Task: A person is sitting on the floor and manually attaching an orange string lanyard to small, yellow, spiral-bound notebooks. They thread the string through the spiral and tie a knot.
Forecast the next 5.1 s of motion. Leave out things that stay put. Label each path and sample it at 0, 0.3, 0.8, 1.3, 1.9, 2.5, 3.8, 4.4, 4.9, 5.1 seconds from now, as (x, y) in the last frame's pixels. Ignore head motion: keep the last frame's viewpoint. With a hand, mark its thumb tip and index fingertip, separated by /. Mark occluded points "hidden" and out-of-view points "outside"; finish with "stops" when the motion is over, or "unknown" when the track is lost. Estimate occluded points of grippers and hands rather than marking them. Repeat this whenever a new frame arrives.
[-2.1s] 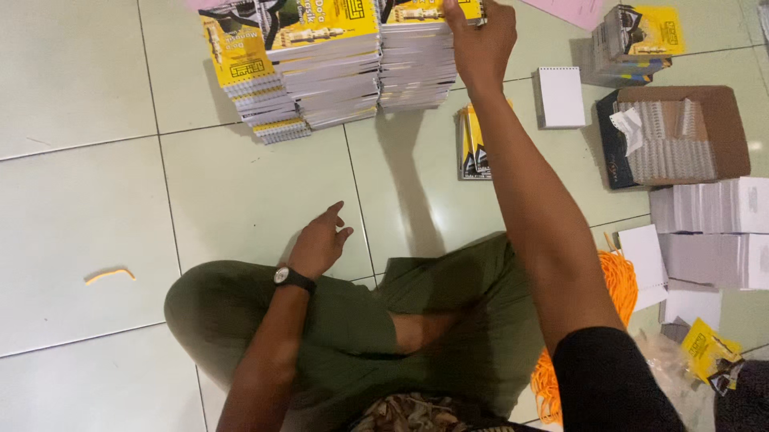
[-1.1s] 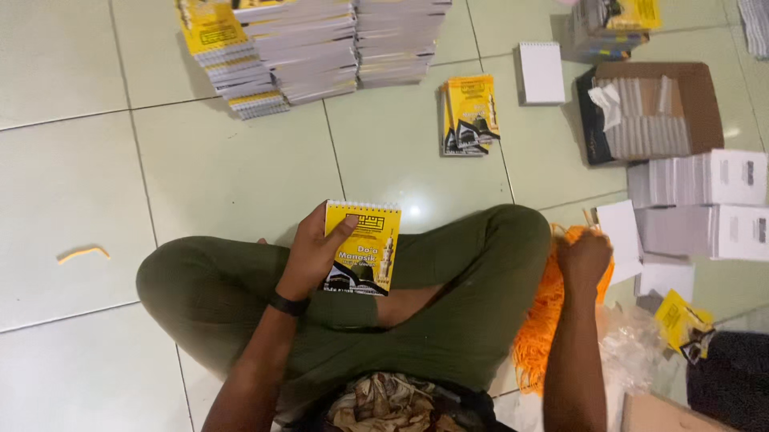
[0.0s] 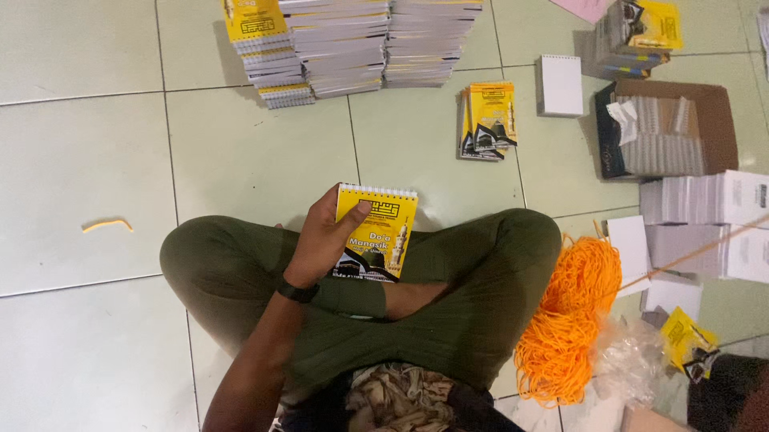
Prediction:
yellow spiral notebook: (374, 234) (371, 231) (344, 227) (362, 251) (363, 256) (363, 265) (381, 287) stops
orange string lanyard: (578, 232) (540, 218) (425, 176) (411, 184) (415, 177) (421, 186) (285, 228) (423, 213) (381, 208) (378, 215)
left hand: (365, 209)/(371, 205) (358, 205)/(364, 200) (327, 207)/(327, 199) (337, 221)/(346, 214) (344, 227)/(354, 217) (350, 229)/(371, 211) (173, 191)/(179, 190) (358, 207)/(348, 191) (375, 199)/(373, 198) (357, 191)/(349, 190)

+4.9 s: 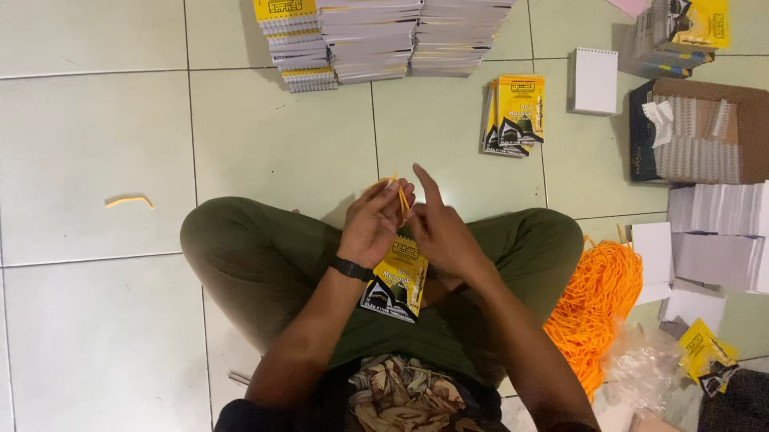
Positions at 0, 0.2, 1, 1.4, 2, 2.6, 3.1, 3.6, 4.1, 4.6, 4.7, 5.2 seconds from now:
orange string lanyard: (402, 199) (399, 206) (380, 202) (378, 206) (432, 213) (429, 213) (421, 226) (407, 224) (404, 219) (412, 216) stops
left hand: (396, 189)/(393, 188) (378, 180)/(370, 179) (345, 159)/(327, 157) (364, 170)/(336, 155) (431, 228)/(408, 203) (418, 218)/(412, 208) (420, 228)/(431, 235) (403, 234)/(401, 219) (403, 227)/(404, 219) (409, 229)/(410, 218) (412, 232)/(410, 219) (415, 233)/(404, 222)
right hand: (412, 223)/(418, 174) (425, 250)/(423, 210) (437, 277)/(435, 280) (438, 261)/(435, 242) (444, 215)/(437, 218) (438, 213)/(434, 208) (435, 240)/(429, 239) (412, 217)/(407, 219) (404, 228)/(406, 219) (417, 221)/(410, 221) (414, 228)/(411, 224) (414, 227)/(415, 222)

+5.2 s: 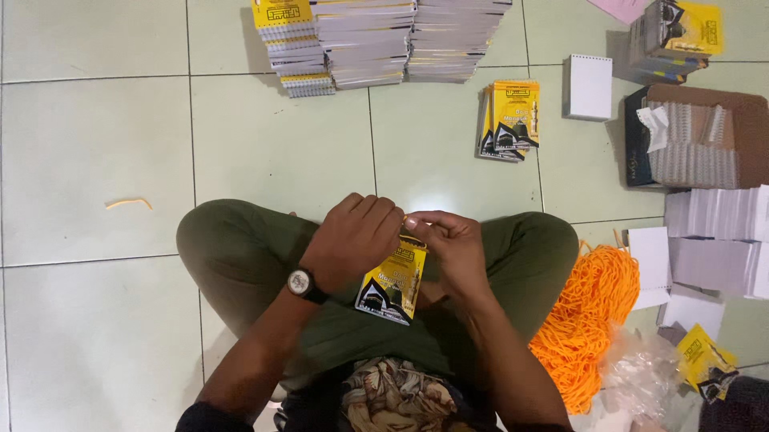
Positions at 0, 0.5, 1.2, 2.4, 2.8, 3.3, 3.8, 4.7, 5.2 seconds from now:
yellow spiral notebook: (392, 280) (392, 280) (399, 273) (371, 258) (314, 219) (404, 295) (381, 205) (417, 250) (407, 243)
orange string lanyard: (405, 222) (408, 228) (465, 171) (399, 139) (445, 191) (406, 214) (411, 168) (413, 213) (402, 217)
left hand: (409, 233)/(398, 223) (406, 234)/(408, 222) (410, 250)/(409, 251) (380, 223)/(379, 233) (279, 183)/(291, 204) (429, 266)/(405, 280) (353, 168)/(365, 163) (403, 209)/(416, 191) (401, 224)/(407, 207)
right hand: (408, 228)/(409, 223) (405, 226)/(403, 228) (535, 87)/(536, 103) (470, 27)/(448, 64) (554, 206)/(558, 194) (376, 158)/(378, 165) (461, 172)/(452, 177) (427, 211)/(424, 212) (415, 213)/(420, 211)

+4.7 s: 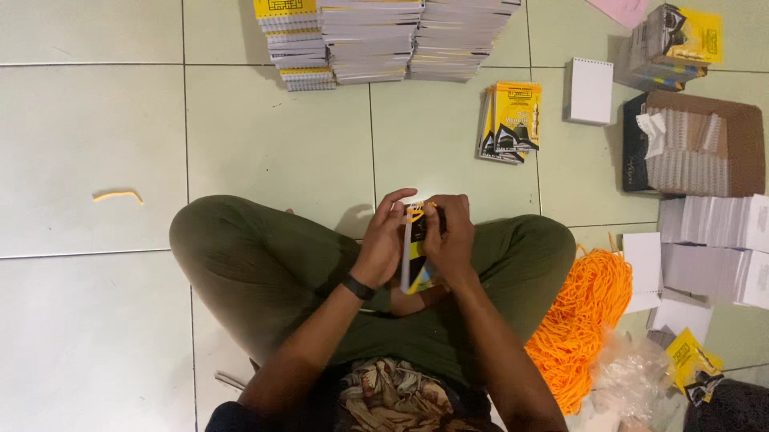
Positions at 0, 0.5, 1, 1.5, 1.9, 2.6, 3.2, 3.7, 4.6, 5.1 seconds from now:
yellow spiral notebook: (418, 250) (408, 242) (403, 241) (401, 233) (404, 225) (543, 111) (534, 108) (528, 106) stops
orange string lanyard: (416, 212) (404, 215) (399, 209) (400, 202) (402, 195) (547, 78) (534, 78) (524, 78) stops
yellow spiral notebook: hidden hidden hidden hidden hidden hidden outside outside (397, 222) (401, 220)
left hand: (405, 207)/(419, 189) (402, 223)/(409, 205) (396, 220)/(401, 202) (397, 215)/(401, 193) (394, 209)/(399, 183) (391, 204)/(382, 181) (371, 181)/(367, 168) (370, 174)/(367, 160) (401, 202)/(399, 201) (401, 200)/(404, 194)
right hand: (429, 211)/(426, 211) (416, 212)/(422, 210) (414, 216)/(407, 211) (409, 205)/(409, 206) (418, 199)/(422, 204) (539, 125)/(560, 102) outside outside (568, 302)/(570, 306) unknown

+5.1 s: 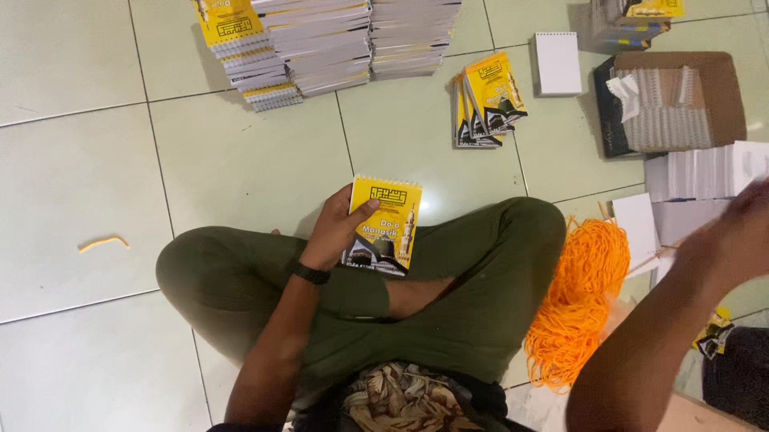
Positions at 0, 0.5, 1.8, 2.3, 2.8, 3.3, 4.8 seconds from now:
yellow spiral notebook: (381, 226) (377, 229) (272, 201) (377, 234) (379, 242) (378, 243) (367, 213)
orange string lanyard: hidden (693, 231) (415, 146) (394, 158) (387, 165) (395, 154) (379, 156)
left hand: (378, 206)/(381, 199) (373, 208)/(377, 203) (255, 193)/(252, 184) (382, 226)/(391, 219) (385, 234)/(396, 226) (382, 235)/(395, 230) (351, 189)/(364, 183)

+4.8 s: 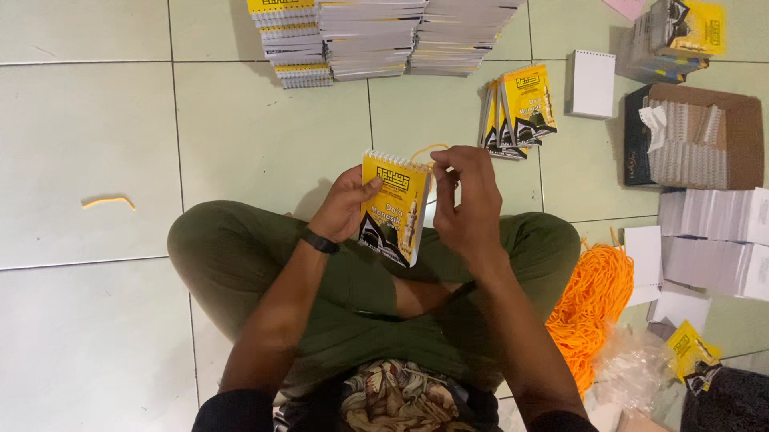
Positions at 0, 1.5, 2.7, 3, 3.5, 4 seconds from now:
left hand: (380, 182)/(393, 178) (394, 190)/(404, 186) (390, 190)/(399, 188) (394, 192)/(404, 188) (394, 194)/(402, 191) (389, 192)/(398, 187)
right hand: (444, 172)/(438, 159) (400, 202)/(427, 145) (430, 196)/(435, 163) (391, 208)/(414, 156) (449, 201)/(447, 176) (442, 197)/(446, 175)

